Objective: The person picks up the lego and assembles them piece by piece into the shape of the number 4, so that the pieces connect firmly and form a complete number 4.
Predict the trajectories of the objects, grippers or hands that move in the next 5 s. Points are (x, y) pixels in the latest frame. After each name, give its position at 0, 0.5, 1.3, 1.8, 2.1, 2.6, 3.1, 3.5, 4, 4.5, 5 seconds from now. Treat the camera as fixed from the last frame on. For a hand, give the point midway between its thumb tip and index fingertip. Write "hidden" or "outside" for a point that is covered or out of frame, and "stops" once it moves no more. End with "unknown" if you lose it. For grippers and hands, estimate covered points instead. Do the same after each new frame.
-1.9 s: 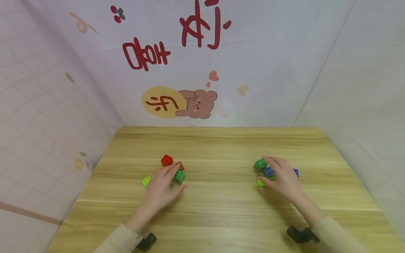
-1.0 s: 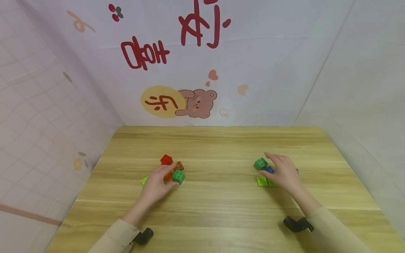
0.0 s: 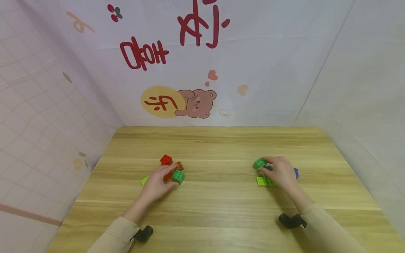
green square brick: (178, 176) (178, 176) (178, 177) (180, 177) (182, 177) (194, 179) (207, 180) (213, 177) (217, 178) stops
green square brick: (259, 164) (254, 166) (236, 177) (223, 184) (219, 184) (218, 184) (219, 184) (219, 184) stops
left hand: (177, 175) (178, 175) (178, 176) (179, 176) (183, 177) (195, 180) (207, 181) (213, 179) (218, 178) stops
right hand: (263, 165) (257, 166) (237, 178) (226, 184) (221, 185) stops

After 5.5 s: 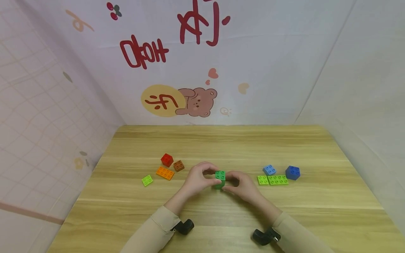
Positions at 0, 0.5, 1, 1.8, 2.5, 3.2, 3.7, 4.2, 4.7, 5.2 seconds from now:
left hand: (221, 178) (221, 178) (221, 178) (222, 178) (221, 179) (221, 178) (221, 178) (221, 178) (202, 173) (177, 170)

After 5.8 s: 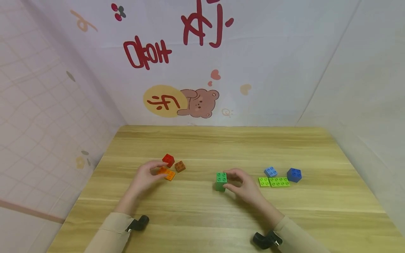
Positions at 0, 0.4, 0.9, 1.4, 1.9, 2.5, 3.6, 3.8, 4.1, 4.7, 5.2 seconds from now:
long orange lego plate: (167, 174) (167, 174) (167, 174) (166, 175) (166, 175) (172, 174) (210, 174) (214, 174) (216, 175) stops
left hand: (167, 170) (168, 174) (168, 175) (168, 176) (168, 176) (176, 176) (214, 176) (218, 176) (220, 176) (222, 178) (222, 178)

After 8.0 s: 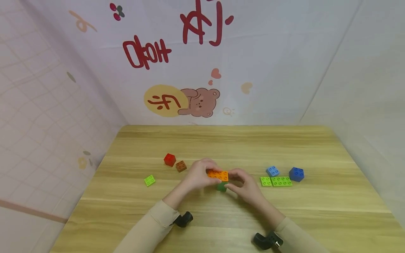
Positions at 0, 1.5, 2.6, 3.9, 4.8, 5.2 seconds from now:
long lime green lego plate: (282, 181) (282, 181) (282, 181) (280, 182) (283, 185) (267, 178)
left hand: (223, 177) (220, 177) (212, 177) stops
right hand: (227, 181) (226, 181) (250, 181) (283, 184) (286, 187) (271, 181)

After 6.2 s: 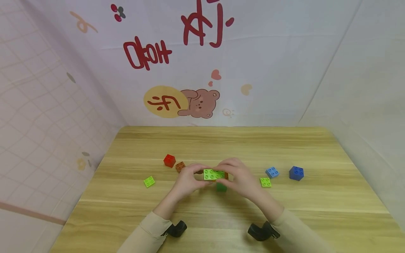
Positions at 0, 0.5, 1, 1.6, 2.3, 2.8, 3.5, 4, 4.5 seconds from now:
long lime green lego plate: (214, 174) (214, 174) (216, 174) (215, 174) (210, 172) (204, 172) (208, 173) stops
left hand: (213, 177) (213, 177) (214, 176) (213, 177) (209, 175) (202, 175) (206, 175) stops
right hand: (216, 177) (216, 177) (216, 177) (224, 176) stops

